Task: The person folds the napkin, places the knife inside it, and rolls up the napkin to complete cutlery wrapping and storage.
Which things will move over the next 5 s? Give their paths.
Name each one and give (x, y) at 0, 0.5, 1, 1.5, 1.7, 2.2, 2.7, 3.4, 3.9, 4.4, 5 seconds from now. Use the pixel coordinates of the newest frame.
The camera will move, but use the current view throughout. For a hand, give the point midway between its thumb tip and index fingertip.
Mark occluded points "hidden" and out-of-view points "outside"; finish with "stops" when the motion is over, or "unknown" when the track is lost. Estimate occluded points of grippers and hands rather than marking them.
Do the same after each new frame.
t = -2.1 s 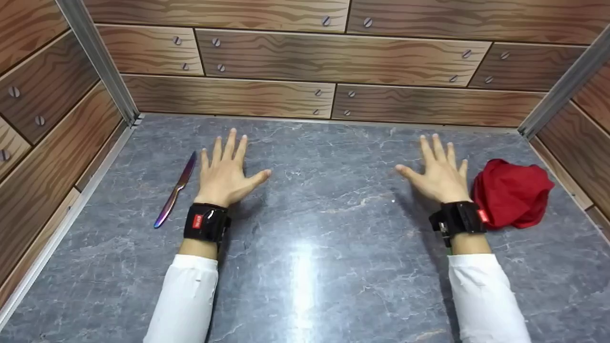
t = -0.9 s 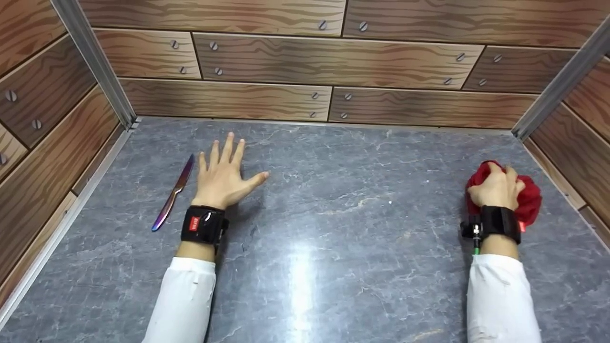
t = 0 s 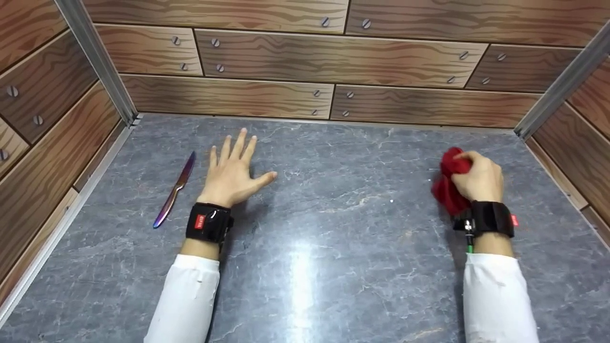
red cloth napkin: (453, 181) (370, 175) (327, 206) (320, 198) (319, 197) (320, 198) (311, 203) (313, 204) (310, 204) (309, 203) (315, 203)
left hand: (275, 160) (294, 162) (304, 188) (287, 186) (285, 184) (292, 192) (282, 183) (264, 181) (259, 182) (254, 173) (283, 190)
right hand: (461, 171) (385, 164) (334, 207) (345, 195) (355, 196) (353, 200) (365, 201) (377, 194) (358, 195) (387, 206) (384, 189)

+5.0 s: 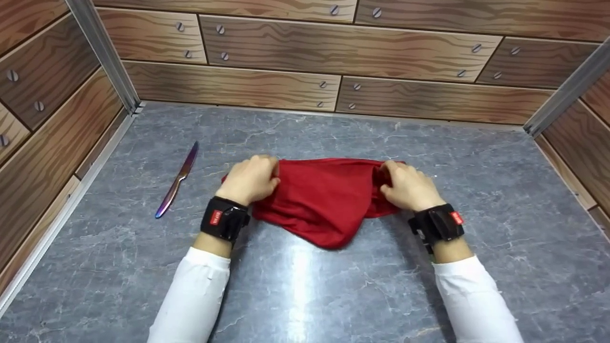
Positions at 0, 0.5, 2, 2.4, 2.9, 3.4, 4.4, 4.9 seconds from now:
red cloth napkin: (319, 196) (321, 196) (324, 190) (324, 187) (321, 177) (319, 177) (322, 172) (317, 165)
left hand: (286, 183) (289, 194) (280, 196) (272, 192) (247, 179) (249, 177) (261, 181) (244, 185)
right hand: (389, 184) (388, 188) (386, 198) (392, 197) (405, 202) (405, 186) (381, 204) (370, 198)

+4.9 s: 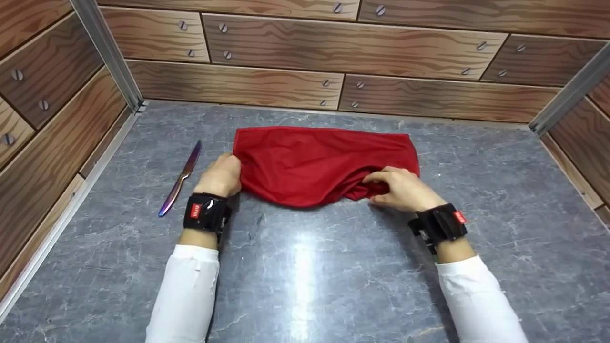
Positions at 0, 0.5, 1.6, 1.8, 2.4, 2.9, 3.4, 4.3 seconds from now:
red cloth napkin: (320, 164) (329, 162) (311, 168) (318, 183) (317, 185) (332, 185) (346, 186) (351, 188)
left hand: (247, 184) (267, 156) (239, 129) (246, 149) (278, 184) (279, 191) (276, 191) (294, 194)
right hand: (373, 197) (381, 195) (422, 163) (413, 173) (384, 186) (397, 182) (413, 190) (413, 173)

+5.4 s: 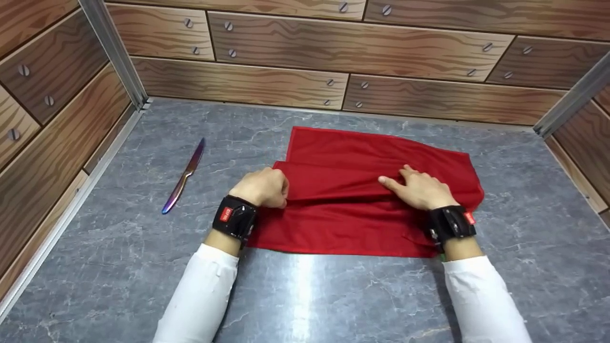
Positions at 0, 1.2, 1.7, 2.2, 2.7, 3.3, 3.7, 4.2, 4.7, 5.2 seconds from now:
red cloth napkin: (360, 193) (332, 202) (330, 199) (330, 194) (330, 193) (328, 191) (326, 190) (330, 190) (330, 192) (328, 198)
left hand: (289, 206) (296, 191) (290, 194) (293, 194) (291, 193) (297, 192) (294, 192) (294, 194) (296, 197) (301, 219)
right hand: (395, 178) (389, 178) (406, 183) (407, 194) (410, 194) (406, 201) (403, 200) (410, 188) (410, 202) (405, 228)

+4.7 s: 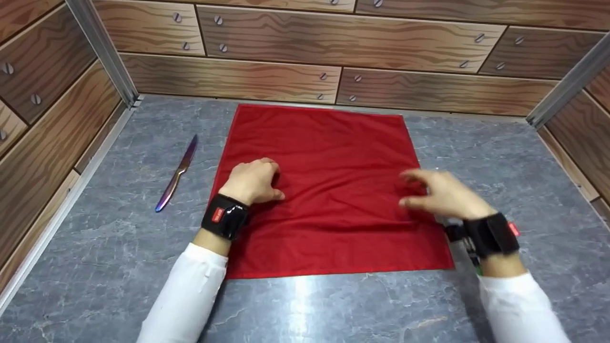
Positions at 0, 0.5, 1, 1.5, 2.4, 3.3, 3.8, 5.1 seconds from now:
red cloth napkin: (325, 187) (323, 192) (323, 190) (323, 190) (322, 190) (324, 190) (328, 190) (339, 184)
left hand: (291, 192) (296, 214) (296, 210) (273, 219) (217, 274) (233, 238) (289, 188) (310, 175)
right hand: (404, 195) (400, 221) (400, 218) (401, 219) (404, 238) (398, 238) (355, 246) (344, 187)

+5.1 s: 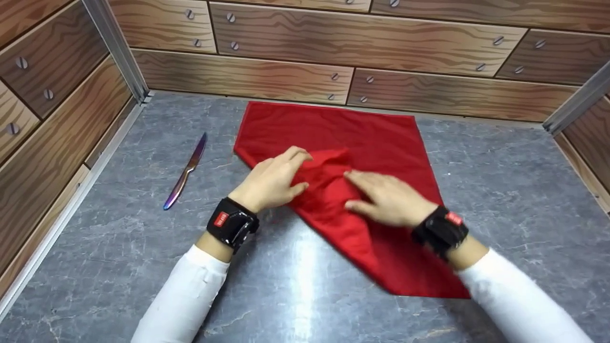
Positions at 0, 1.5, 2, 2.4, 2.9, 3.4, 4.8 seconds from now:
red cloth napkin: (348, 187) (372, 166) (371, 159) (370, 158) (358, 166) (347, 190) (341, 199)
left hand: (319, 177) (313, 186) (313, 186) (313, 187) (309, 186) (290, 189) (270, 192)
right hand: (353, 191) (378, 163) (349, 187) (355, 184) (356, 203) (359, 239) (396, 207)

